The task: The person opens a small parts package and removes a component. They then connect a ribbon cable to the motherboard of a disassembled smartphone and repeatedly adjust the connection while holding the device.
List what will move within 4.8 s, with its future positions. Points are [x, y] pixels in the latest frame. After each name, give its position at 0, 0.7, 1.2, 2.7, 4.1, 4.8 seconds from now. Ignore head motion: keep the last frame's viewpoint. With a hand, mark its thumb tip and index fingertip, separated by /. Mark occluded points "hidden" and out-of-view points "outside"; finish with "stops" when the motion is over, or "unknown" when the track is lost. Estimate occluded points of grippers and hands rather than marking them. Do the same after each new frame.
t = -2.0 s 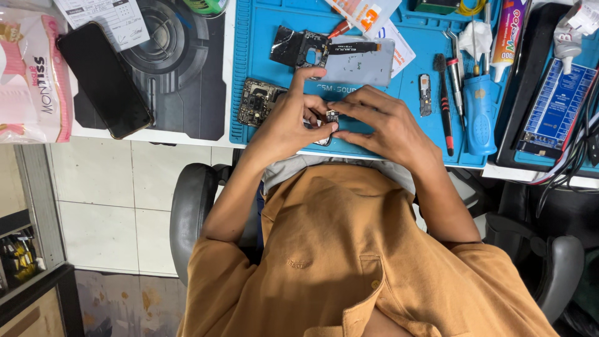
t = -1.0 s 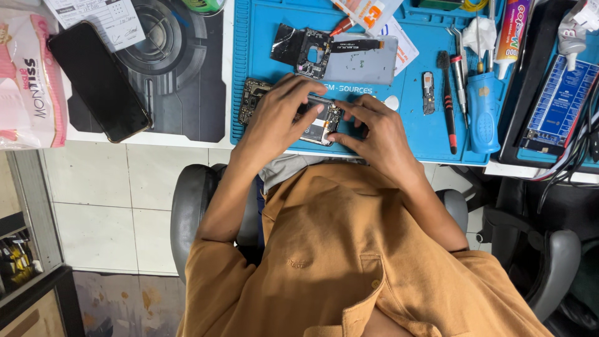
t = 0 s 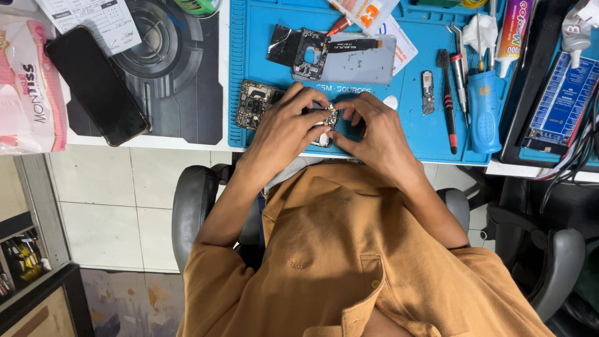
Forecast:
disassembled smartphone: [285, 113] [285, 113] [285, 113] [292, 113] [305, 67] [311, 60]
left hand: [328, 132]/[330, 116] [328, 132]/[332, 109] [323, 129]/[326, 109] [286, 166]/[245, 142] [342, 126]/[292, 55] [340, 126]/[326, 86]
right hand: [332, 136]/[337, 108] [327, 133]/[333, 103] [329, 131]/[335, 107] [315, 154]/[320, 96] [367, 112]/[370, 83] [362, 107]/[364, 79]

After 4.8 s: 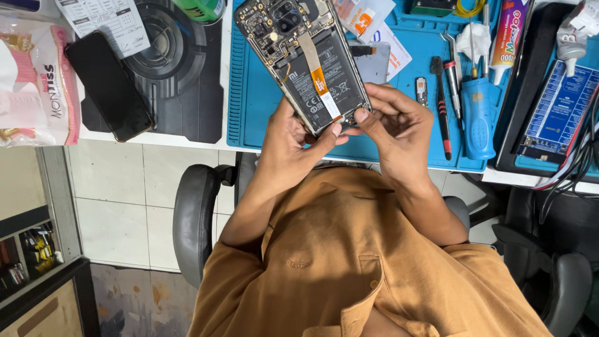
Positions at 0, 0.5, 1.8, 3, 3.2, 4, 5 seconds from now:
disassembled smartphone: [303, 62] [305, 58] [328, 50] [292, 63] [294, 63] [288, 66] [265, 62]
left hand: [336, 127]/[323, 88] [339, 123]/[324, 86] [343, 117]/[334, 66] [318, 122]/[304, 77] [316, 121]/[305, 76] [315, 125]/[303, 91] [299, 115]/[273, 65]
right hand: [357, 109]/[359, 83] [360, 112]/[361, 84] [377, 109]/[382, 76] [329, 125]/[336, 78] [331, 121]/[336, 77] [325, 115]/[330, 81] [380, 49]/[376, 38]

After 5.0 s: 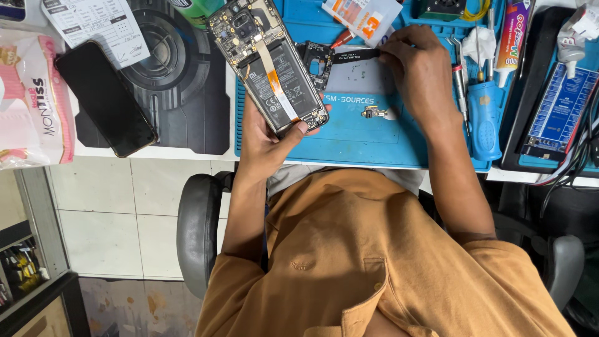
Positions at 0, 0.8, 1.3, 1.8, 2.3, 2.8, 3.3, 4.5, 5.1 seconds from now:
disassembled smartphone: [269, 67] [277, 59] [305, 57] [316, 53] [317, 56] [327, 53] [340, 55] [344, 55] [346, 56]
black ribbon flex cable: [358, 55] [379, 66] [381, 99] [385, 93] [357, 70] [355, 99] [427, 88] [376, 69] [371, 73]
left hand: [305, 120]/[278, 71] [315, 114]/[287, 60] [333, 118]/[295, 50] [341, 115]/[307, 49] [347, 114]/[307, 51] [355, 110]/[324, 62] [357, 120]/[330, 58] [363, 121]/[332, 61] [364, 121]/[335, 64]
right hand: [384, 52]/[381, 41] [422, 74]/[417, 73] [429, 88]/[423, 83] [441, 76]/[435, 75] [385, 100]/[385, 84] [385, 106]/[391, 99] [403, 119]/[407, 109] [372, 111]/[376, 90] [374, 83]/[377, 71]

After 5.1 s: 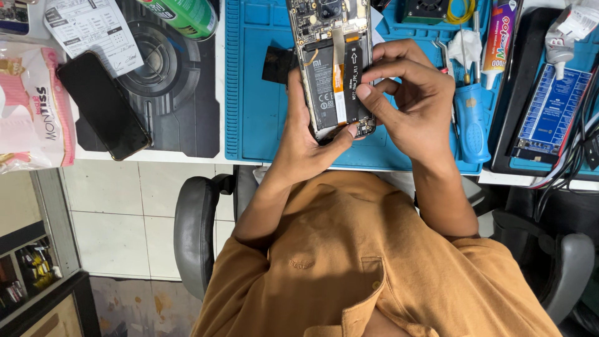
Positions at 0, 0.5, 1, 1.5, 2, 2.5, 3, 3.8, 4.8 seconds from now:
right hand: [361, 88]/[363, 76] [360, 88]/[364, 75] [359, 88]/[362, 75] [361, 85]/[366, 70] [361, 85]/[367, 70] [360, 89]/[365, 76] [362, 96]/[367, 85] [355, 96]/[362, 85] [360, 88]/[375, 69]

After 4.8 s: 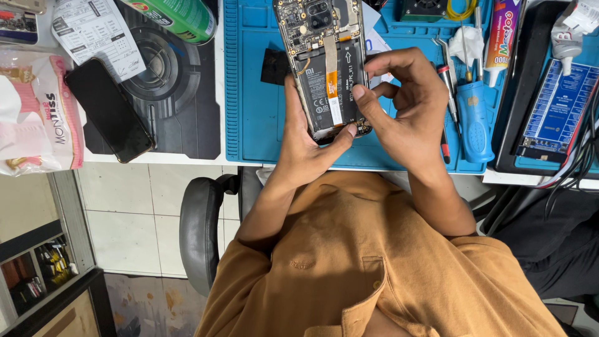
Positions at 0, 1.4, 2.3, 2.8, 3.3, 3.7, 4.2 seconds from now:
black ribbon flex cable: [349, 77] [354, 79] [351, 81] [362, 71] [429, 54] [415, 92] [399, 136]
left hand: [352, 126]/[321, 79] [346, 131]/[318, 73] [348, 129]/[320, 69] [344, 135]/[315, 69] [346, 133]/[313, 69] [348, 145]/[306, 87] [354, 148]/[306, 88]
right hand: [357, 89]/[372, 70] [356, 83]/[374, 44] [353, 85]/[372, 45] [366, 70]/[383, 36] [418, 73]/[412, 58] [369, 134]/[373, 113] [368, 139]/[374, 123]

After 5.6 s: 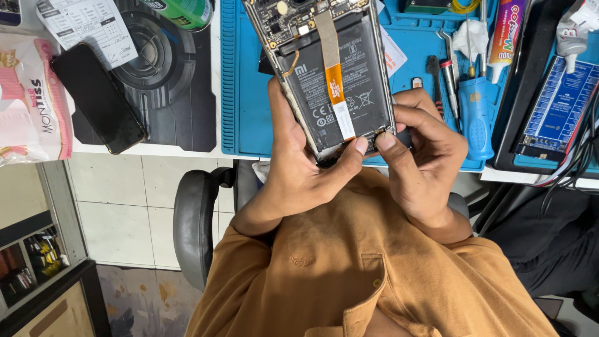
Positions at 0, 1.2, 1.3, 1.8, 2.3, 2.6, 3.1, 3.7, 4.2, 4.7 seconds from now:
disassembled smartphone: [323, 66] [328, 77] [328, 78] [326, 83] [320, 83] [318, 82] [324, 73] [303, 85] [299, 175] [305, 196]
black ribbon flex cable: [404, 139] [404, 139] [403, 138] [404, 140] hidden hidden hidden [429, 92] [441, 100] [435, 115]
left hand: [363, 140]/[312, 77] [367, 152]/[315, 97] [368, 153]/[316, 98] [367, 155]/[316, 101] [368, 153]/[312, 100] [369, 153]/[312, 102] [363, 158]/[305, 88] [362, 179]/[291, 82] [289, 157]/[366, 117] [277, 180]/[320, 118]
right hand: [380, 137]/[378, 117] [384, 144]/[381, 131] [385, 142]/[380, 131] [384, 142]/[382, 130] [379, 144]/[378, 121] [379, 143]/[376, 124] [390, 147]/[383, 124] [409, 136]/[417, 96] [410, 150]/[433, 104] [400, 164]/[426, 126]

